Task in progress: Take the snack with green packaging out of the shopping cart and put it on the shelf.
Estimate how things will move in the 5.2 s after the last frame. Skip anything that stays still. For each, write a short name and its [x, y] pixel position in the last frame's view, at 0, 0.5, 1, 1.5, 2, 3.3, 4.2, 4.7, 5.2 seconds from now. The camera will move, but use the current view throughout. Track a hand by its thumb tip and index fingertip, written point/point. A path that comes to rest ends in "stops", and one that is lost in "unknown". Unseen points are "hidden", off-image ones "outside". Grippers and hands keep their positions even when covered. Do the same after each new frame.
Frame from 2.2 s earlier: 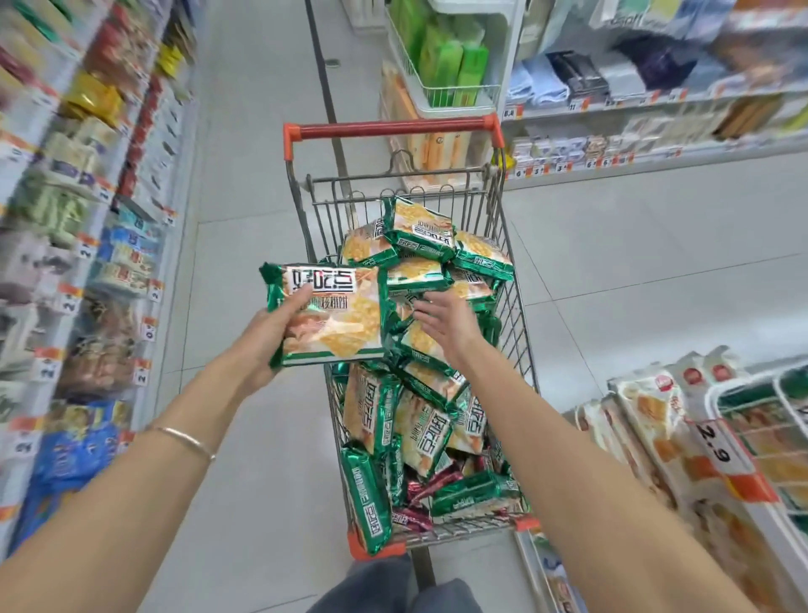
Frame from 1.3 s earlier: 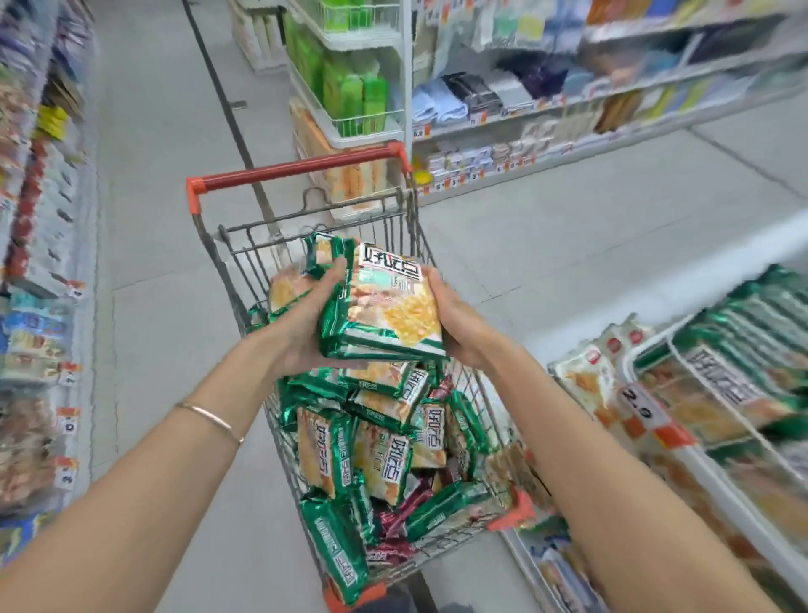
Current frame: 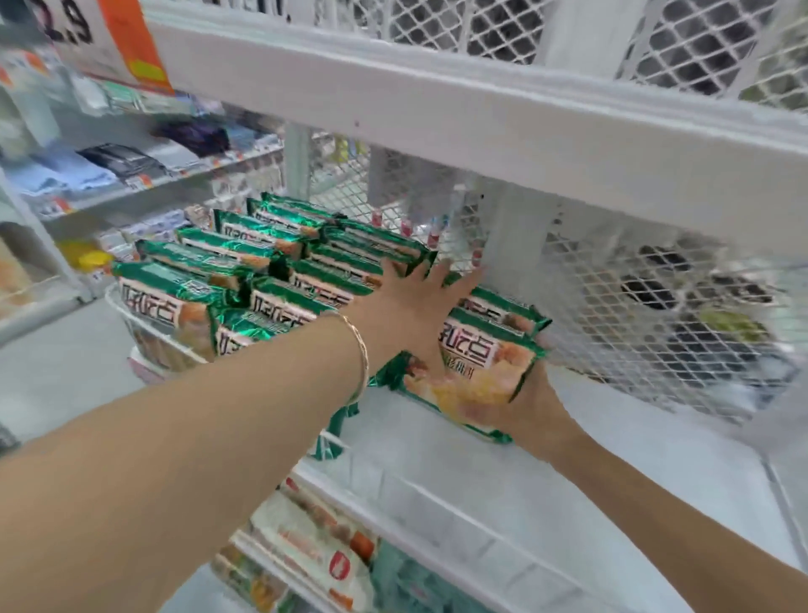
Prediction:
green cracker pack: [495, 316] [481, 282] stops
green cracker pack: [470, 370] [463, 338] [447, 329] [470, 325] stops
green cracker pack: outside outside outside outside outside outside outside outside [125, 434]
green cracker pack: outside outside outside outside outside outside outside outside [162, 327]
left hand: [448, 380]/[478, 267] [425, 345]/[455, 254] [434, 328]/[445, 246] [14, 334]/[16, 276] outside outside outside outside [79, 294]/[110, 331]
right hand: [458, 415]/[495, 350] [467, 350]/[540, 269] [454, 365]/[477, 287] [91, 324]/[134, 242] outside outside outside outside [126, 315]/[196, 343]

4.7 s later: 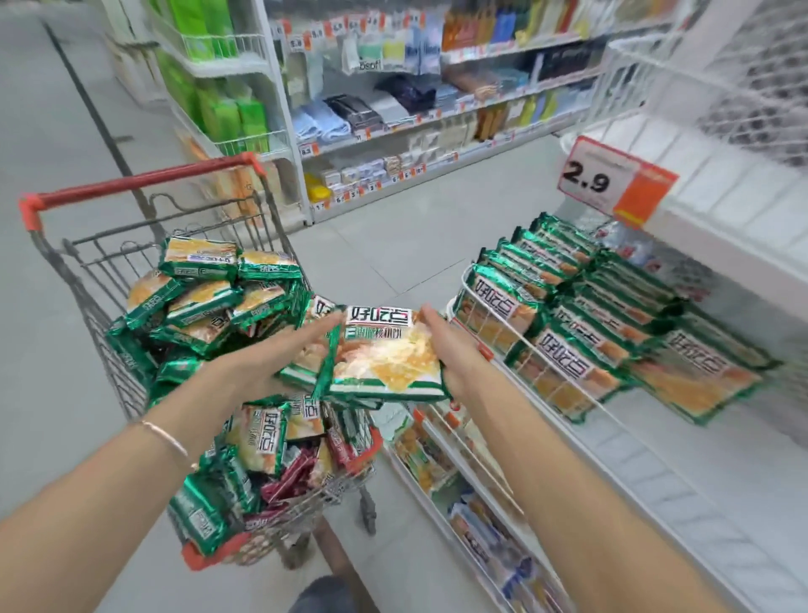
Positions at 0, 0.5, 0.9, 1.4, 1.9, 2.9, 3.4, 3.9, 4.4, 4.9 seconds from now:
green cracker pack: [313, 344] [564, 394] [767, 375] [701, 375] [700, 367] stops
green cracker pack: [385, 354] [611, 357] [737, 409] [679, 405] [693, 388] stops
green cracker pack: [229, 367] [229, 367] [229, 367] [229, 367] [229, 367] [229, 367] [248, 354] [138, 343] [44, 360] [143, 350]
green cracker pack: [189, 437] [189, 437] [189, 437] [189, 437] [189, 437] [189, 437] [189, 437] [189, 437] [193, 417] [225, 354]
left hand: [350, 310]/[331, 318] [592, 338]/[569, 345] [721, 404]/[743, 324] [642, 406]/[707, 341] [652, 348]/[666, 302] [171, 387]/[181, 374] [171, 376]/[176, 365] [151, 353]/[146, 353] [69, 360]/[36, 367] [136, 307]/[138, 338]
right hand: [418, 303]/[414, 323] [640, 364]/[596, 359] [716, 425]/[748, 399] [675, 440]/[764, 377] [729, 407]/[754, 386] [273, 387]/[289, 370] [282, 370]/[301, 370] [239, 338]/[238, 334] [202, 429]/[220, 422] [218, 315]/[254, 329]

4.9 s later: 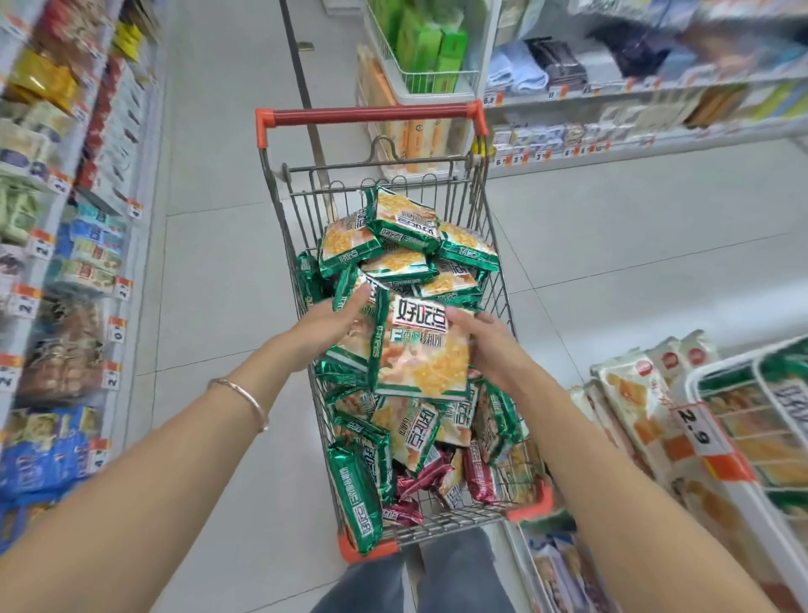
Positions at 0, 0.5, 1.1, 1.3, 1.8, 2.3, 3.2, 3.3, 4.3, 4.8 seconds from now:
green cracker pack: [356, 324] [517, 373] outside outside outside outside stops
green cracker pack: [422, 346] [553, 334] outside outside outside outside stops
left hand: [370, 281]/[343, 299] [555, 296]/[503, 307] outside outside outside outside outside outside [420, 368]/[396, 354] [386, 383]/[386, 351]
right hand: [441, 312]/[453, 325] [582, 337]/[574, 330] outside outside outside outside outside outside [477, 422]/[475, 391] [421, 422]/[432, 406]

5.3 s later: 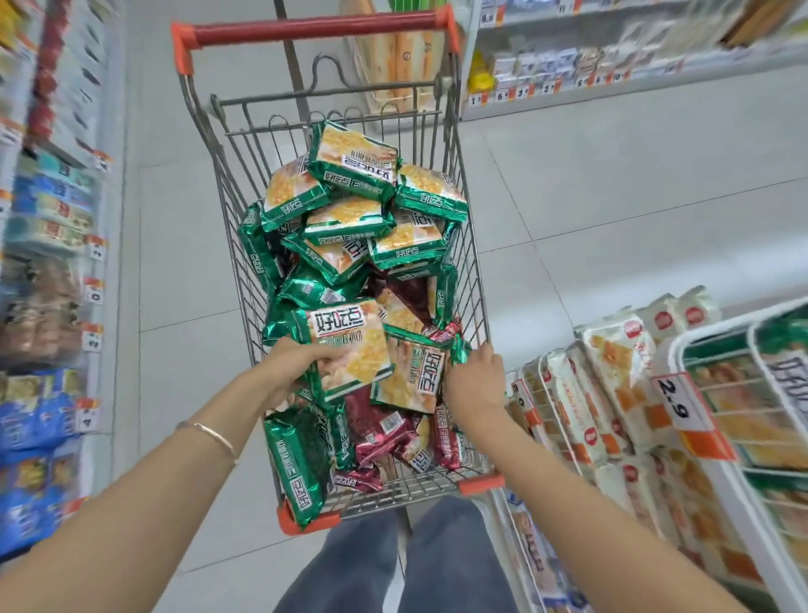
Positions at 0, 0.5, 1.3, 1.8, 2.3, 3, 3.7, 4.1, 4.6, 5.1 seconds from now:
green cracker pack: [347, 348] [331, 318] outside outside outside outside outside outside hidden hidden
green cracker pack: [460, 354] [467, 350] [690, 595] outside outside outside outside outside hidden hidden
left hand: [356, 353]/[331, 360] [342, 318]/[325, 323] outside/[651, 530] outside outside outside outside outside [476, 340]/[463, 294] [321, 324]/[323, 314]
right hand: [462, 387]/[468, 388] [517, 340]/[509, 338] [695, 445]/[711, 399] outside outside outside outside outside [521, 402]/[537, 364] [406, 381]/[444, 382]

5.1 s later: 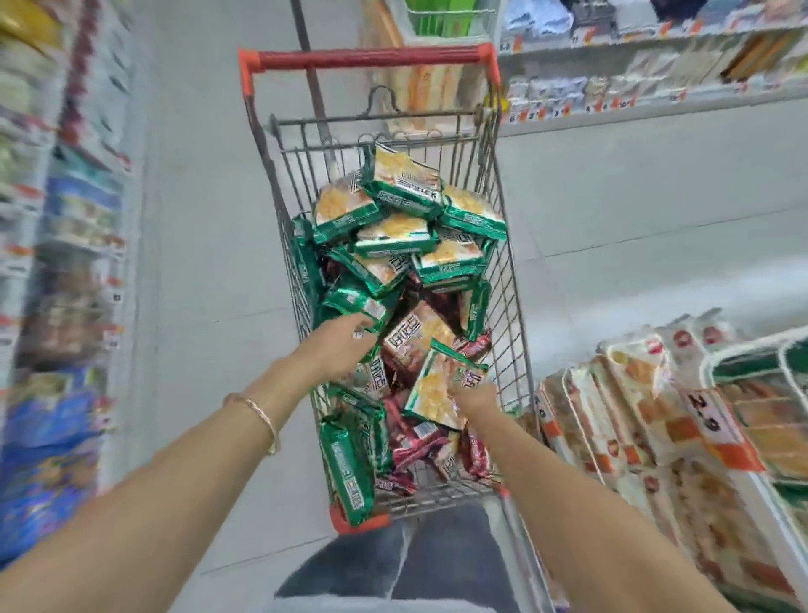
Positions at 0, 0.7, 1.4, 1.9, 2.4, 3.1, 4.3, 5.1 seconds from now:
green cracker pack: [444, 386] [388, 342] [322, 280] [408, 355] [634, 342] outside outside hidden
green cracker pack: [366, 423] [366, 423] [413, 393] [447, 352] [669, 334] outside outside hidden
left hand: [377, 333]/[374, 323] [380, 343]/[365, 320] [324, 263]/[309, 257] [460, 304]/[409, 300] [745, 343]/[636, 255] outside outside [598, 436]/[573, 401]
right hand: [445, 389]/[478, 391] [437, 350]/[439, 336] [432, 370]/[432, 364] [447, 297]/[450, 307] [718, 334]/[664, 333] outside outside [737, 542]/[755, 469]

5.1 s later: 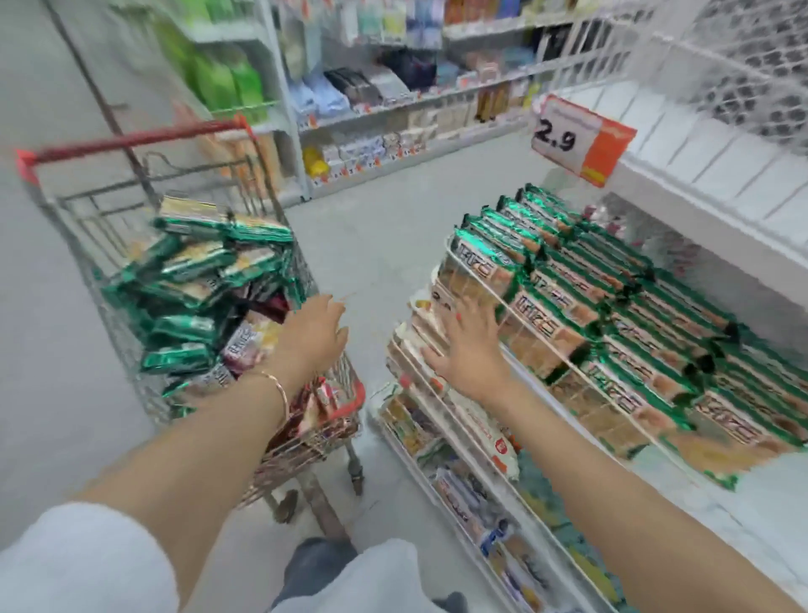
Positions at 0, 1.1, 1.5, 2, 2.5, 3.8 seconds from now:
green cracker pack: hidden [203, 403] [189, 333] [165, 321] [186, 318] [548, 315]
green cracker pack: [260, 229] [260, 229] [260, 229] [247, 232] [222, 265] [600, 328]
left hand: [345, 328]/[335, 318] [122, 358]/[133, 353] [179, 319]/[174, 342] [158, 310]/[159, 331] [165, 302]/[167, 334] [600, 270]/[537, 266]
right hand: [420, 347]/[437, 310] [215, 382]/[235, 381] [248, 316]/[245, 307] [251, 251]/[253, 222] [254, 280]/[229, 260] [623, 339]/[632, 319]

